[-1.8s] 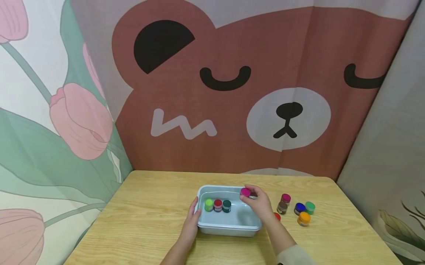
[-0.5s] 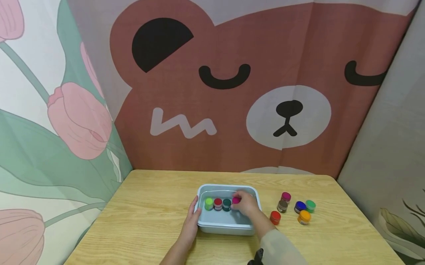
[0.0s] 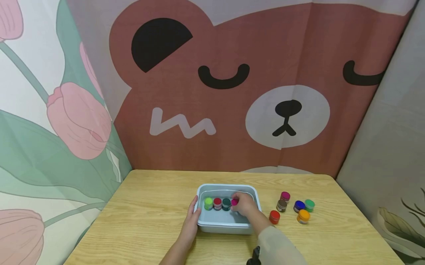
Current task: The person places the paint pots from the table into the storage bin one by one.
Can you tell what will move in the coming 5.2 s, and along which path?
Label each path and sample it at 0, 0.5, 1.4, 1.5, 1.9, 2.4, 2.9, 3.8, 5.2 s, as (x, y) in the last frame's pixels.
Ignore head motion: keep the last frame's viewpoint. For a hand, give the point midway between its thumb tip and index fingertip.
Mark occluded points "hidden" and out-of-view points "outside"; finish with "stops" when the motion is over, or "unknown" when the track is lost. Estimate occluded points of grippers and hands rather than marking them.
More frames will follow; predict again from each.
paint pot with orange lid: (303, 216) (303, 216) (303, 216) (303, 216) (303, 216) (303, 216) (303, 216) (304, 216) (285, 198)
right hand: (234, 204) (233, 200) (254, 188) (258, 188) (277, 191) (301, 198) (305, 207) (305, 211) (285, 193)

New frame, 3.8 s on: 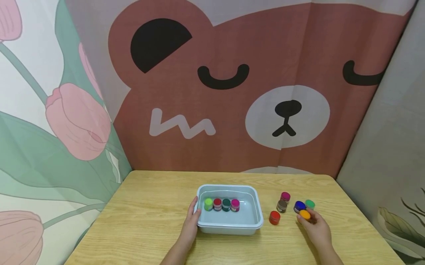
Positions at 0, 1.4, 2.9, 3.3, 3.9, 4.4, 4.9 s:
paint pot with orange lid: (304, 216) (285, 198) (226, 199) (213, 205) (209, 208) (208, 211) (207, 211)
right hand: (306, 212) (285, 194) (224, 198) (212, 205) (206, 208) stops

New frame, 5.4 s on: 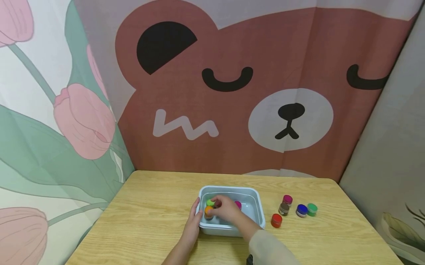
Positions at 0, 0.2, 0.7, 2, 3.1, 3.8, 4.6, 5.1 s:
paint pot with bright red lid: (276, 220) (276, 220) (276, 220) (276, 220) (277, 220) (277, 219) (275, 208) (265, 201)
right hand: (211, 208) (213, 205) (224, 201) (273, 205) (277, 217) (276, 216) (275, 205) (264, 198)

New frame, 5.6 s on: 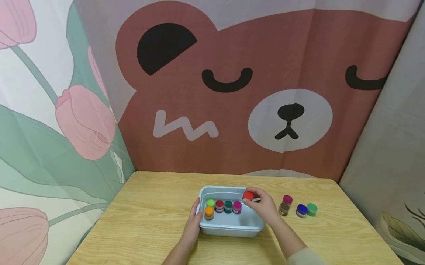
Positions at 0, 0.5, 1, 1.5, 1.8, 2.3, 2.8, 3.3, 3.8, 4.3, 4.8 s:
paint pot with bright red lid: (248, 197) (230, 202) (220, 207) (219, 210) (219, 212) stops
right hand: (247, 195) (227, 201) (218, 207) (216, 211) (217, 213) (216, 213) (219, 206) (229, 200) (251, 191) (268, 193) (280, 200)

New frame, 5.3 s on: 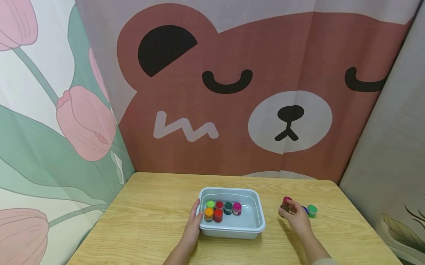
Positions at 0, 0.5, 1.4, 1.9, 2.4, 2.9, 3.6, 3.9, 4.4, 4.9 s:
paint pot with brown lid: (284, 210) (284, 210) (284, 209) (280, 201) (268, 196) (253, 195) (234, 204) (230, 208) (228, 213) (227, 214)
right hand: (286, 206) (286, 207) (286, 206) (281, 199) (268, 193) (253, 193) (232, 204) (229, 209) (227, 213) (226, 215)

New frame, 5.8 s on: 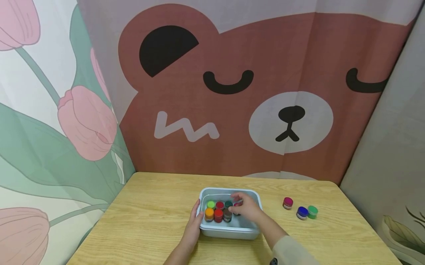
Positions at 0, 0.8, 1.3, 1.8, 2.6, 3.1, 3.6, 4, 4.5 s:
paint pot with blue lid: (302, 213) (302, 213) hidden hidden (302, 212) (301, 214) (300, 214) (294, 210) (283, 202)
right hand: (232, 204) (261, 192) (278, 195) (293, 202) (302, 207) (302, 210) (301, 211) (295, 208) (282, 199)

